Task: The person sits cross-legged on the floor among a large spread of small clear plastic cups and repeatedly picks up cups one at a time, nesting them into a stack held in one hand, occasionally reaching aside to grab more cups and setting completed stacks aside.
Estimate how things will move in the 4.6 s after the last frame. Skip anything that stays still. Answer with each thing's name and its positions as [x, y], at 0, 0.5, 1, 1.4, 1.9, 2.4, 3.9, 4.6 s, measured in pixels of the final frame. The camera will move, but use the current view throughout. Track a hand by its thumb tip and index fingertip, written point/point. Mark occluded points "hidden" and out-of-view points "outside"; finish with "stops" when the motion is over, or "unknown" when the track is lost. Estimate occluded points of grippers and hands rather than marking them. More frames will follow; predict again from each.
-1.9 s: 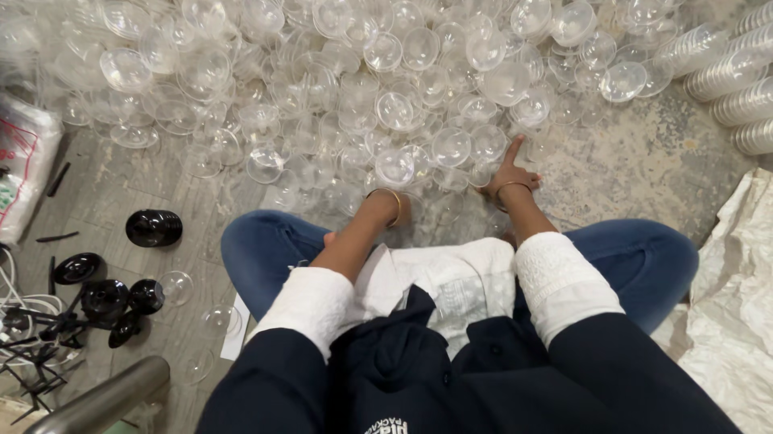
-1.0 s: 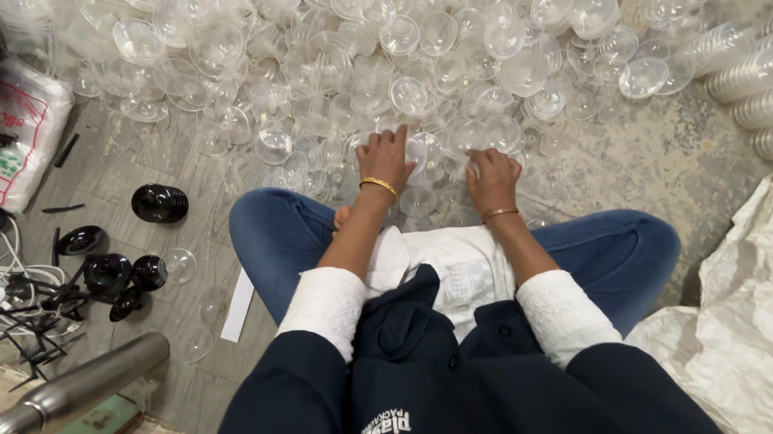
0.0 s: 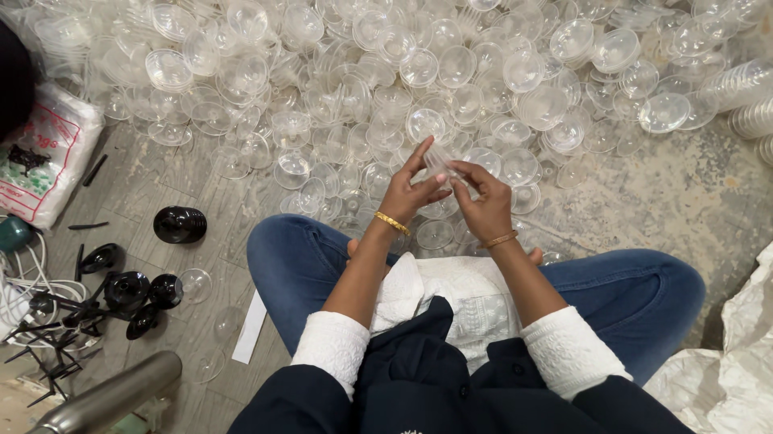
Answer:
stack of clear plastic cups: [436, 166] [427, 172] [437, 172] [437, 170] [449, 164] [442, 166] [450, 182] [438, 164]
few nested clear cups: [543, 107] [543, 107] [539, 100] [470, 152] [467, 157] hidden hidden hidden
left hand: [442, 177]/[431, 137] [452, 186]/[432, 150] [459, 189]/[441, 148] [458, 189]/[441, 145] [457, 186]/[441, 146] [441, 168]/[436, 147] [450, 184]/[454, 151] [431, 167]/[429, 141]
right hand: [455, 182]/[453, 162] [516, 154]/[513, 137] [526, 113]/[553, 91] [461, 172]/[482, 141] [453, 180]/[472, 146] [502, 180]/[494, 157] [483, 181]/[480, 168] [424, 221]/[444, 168]

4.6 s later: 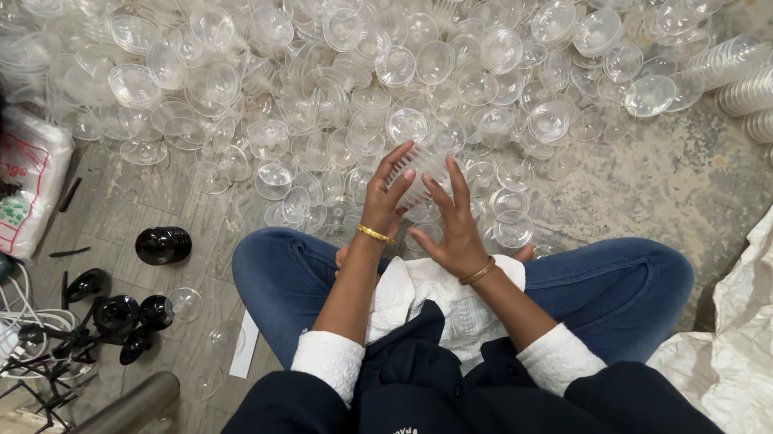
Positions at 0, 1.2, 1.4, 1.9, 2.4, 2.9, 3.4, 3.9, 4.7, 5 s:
stack of clear plastic cups: [418, 176] [768, 146] [753, 151] stops
stack of clear plastic cups: hidden hidden hidden hidden hidden [387, 155] [402, 186] [362, 167] [399, 178] [291, 170]
left hand: [413, 175]/[410, 148] [293, 187]/[244, 166] [318, 134]/[271, 119] [415, 210]/[426, 167] [383, 151]/[370, 139] [398, 165]/[394, 141] [392, 179]/[406, 157] [356, 157]/[349, 139] [422, 191]/[401, 151] [297, 168]/[268, 144]
right hand: [410, 231]/[425, 179] outside/[752, 133] [654, 75]/[654, 69] [488, 170]/[464, 136] [489, 150]/[501, 133] [451, 215]/[438, 182] [418, 178]/[413, 157] [421, 146]/[420, 125] [431, 219]/[431, 184] [474, 201]/[471, 178]

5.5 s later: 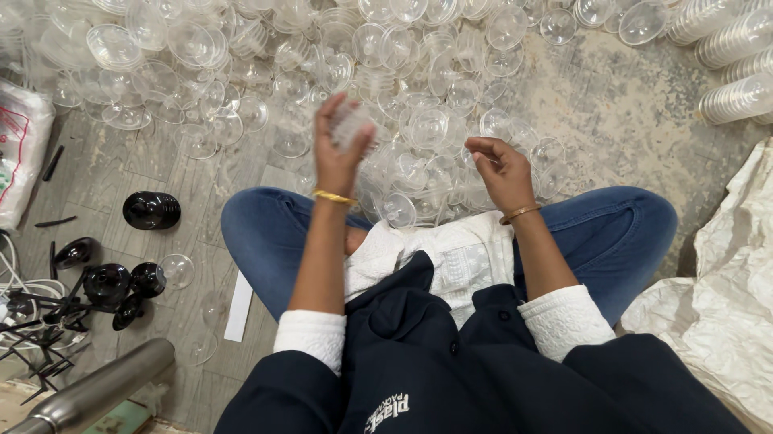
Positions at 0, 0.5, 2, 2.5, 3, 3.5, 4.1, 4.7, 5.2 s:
stack of clear plastic cups: [351, 127] [395, 137] [362, 119] [386, 128] [386, 124] [411, 138] [409, 141] [416, 149] [413, 137]
left hand: [372, 129]/[343, 95] [414, 153]/[397, 108] [386, 122]/[356, 92] [404, 140]/[388, 104] [405, 133]/[388, 102] [425, 155]/[416, 117] [425, 153]/[419, 118] [398, 125]/[416, 123] [379, 113]/[401, 111]
right hand: [476, 156]/[472, 141] [474, 157]/[470, 143] [488, 125]/[486, 111] [464, 116]/[456, 115] [452, 126]/[454, 112] [452, 136]/[443, 131] [435, 137]/[425, 96] [445, 142]/[445, 120] [432, 168]/[450, 113]

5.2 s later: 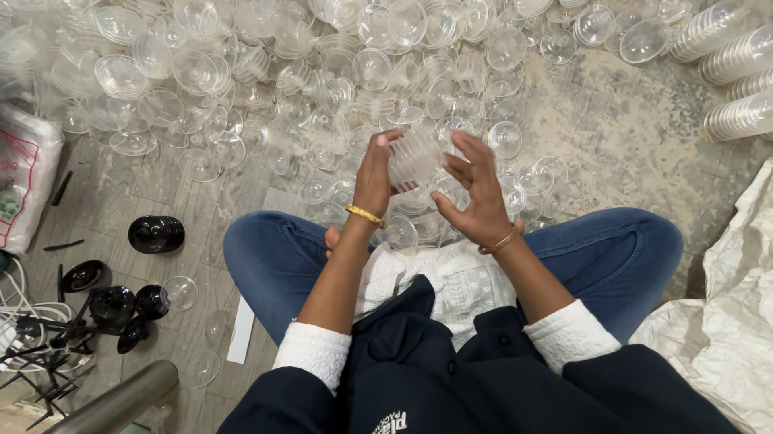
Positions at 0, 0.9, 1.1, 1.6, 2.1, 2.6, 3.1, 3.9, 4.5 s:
stack of clear plastic cups: [413, 162] [452, 176] [404, 174] [380, 174] [383, 170] [426, 198] [411, 185] [470, 178] [644, 188]
short stack of clear cups: hidden hidden [501, 159] [249, 391] [251, 395] [441, 199] hidden hidden hidden
left hand: [379, 139]/[401, 136] [459, 196]/[445, 152] [422, 194]/[408, 149] [389, 172]/[375, 148] [389, 170]/[376, 143] [432, 201]/[432, 158] [405, 172]/[408, 158] [450, 158]/[452, 149] [382, 164]/[388, 154]
right hand: [431, 194]/[449, 140] [461, 203]/[456, 151] [479, 182]/[488, 135] outside/[226, 382] [263, 429]/[229, 384] [441, 221]/[420, 173] [475, 174]/[474, 161] [449, 217]/[473, 161] [676, 175]/[651, 184]

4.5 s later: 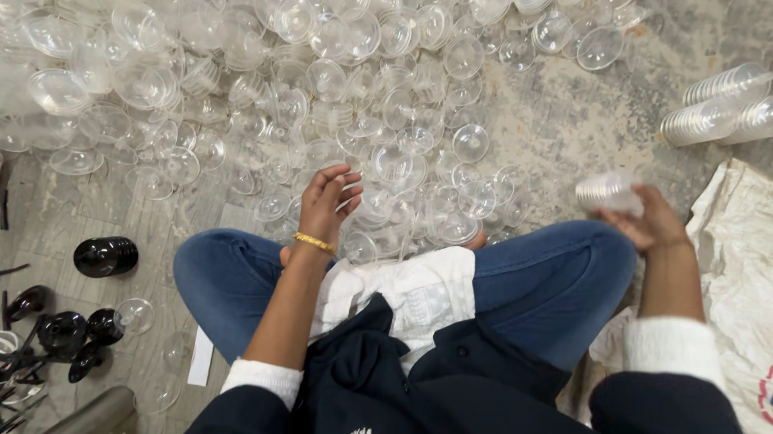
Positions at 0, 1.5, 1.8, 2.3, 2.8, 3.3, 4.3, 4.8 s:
stack of clear plastic cups: hidden [324, 175] [325, 172] [346, 174] [314, 168] [344, 190] [336, 164] [295, 161]
left hand: [340, 179]/[347, 168] [340, 163]/[340, 138] [336, 162]/[328, 127] [371, 171]/[357, 136] [341, 154]/[322, 133] [381, 190]/[370, 147] [367, 174]/[347, 139] [328, 158]/[299, 139]
right hand: [636, 181]/[614, 188] [430, 173]/[432, 161] [403, 166]/[404, 154] [384, 168]/[381, 157] [376, 212]/[381, 181] [405, 182]/[406, 160] [375, 173]/[374, 153] [336, 130]/[322, 100]

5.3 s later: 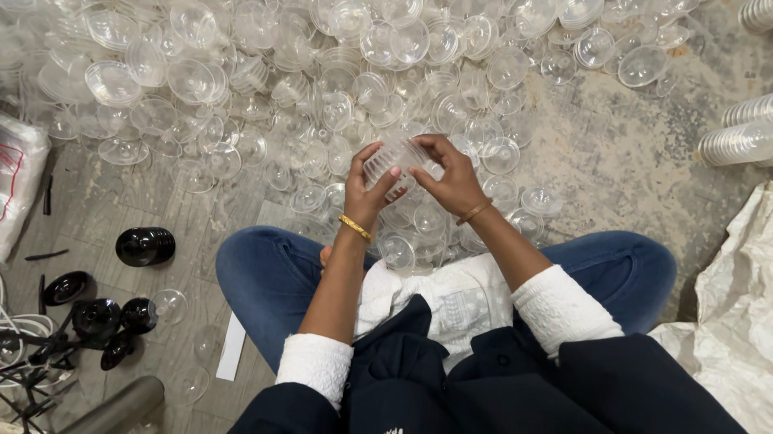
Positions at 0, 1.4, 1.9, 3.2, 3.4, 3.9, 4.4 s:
stack of clear plastic cups: [391, 163] [674, 99] [731, 66] stops
white woven sack: [727, 319] [727, 319] [727, 319] [728, 343] [709, 360] [722, 351] [722, 351]
left hand: [397, 170]/[381, 145] [338, 161]/[338, 150] [352, 159]/[356, 148] [359, 156]/[354, 136] [356, 156]/[354, 138] [410, 176]/[405, 161] [412, 185]/[410, 153]
right hand: [411, 170]/[416, 141] [647, 115]/[660, 108] [495, 189]/[500, 169] [653, 373]/[669, 370] [652, 404]/[669, 404] [549, 207]/[537, 173] [430, 193]/[430, 170]

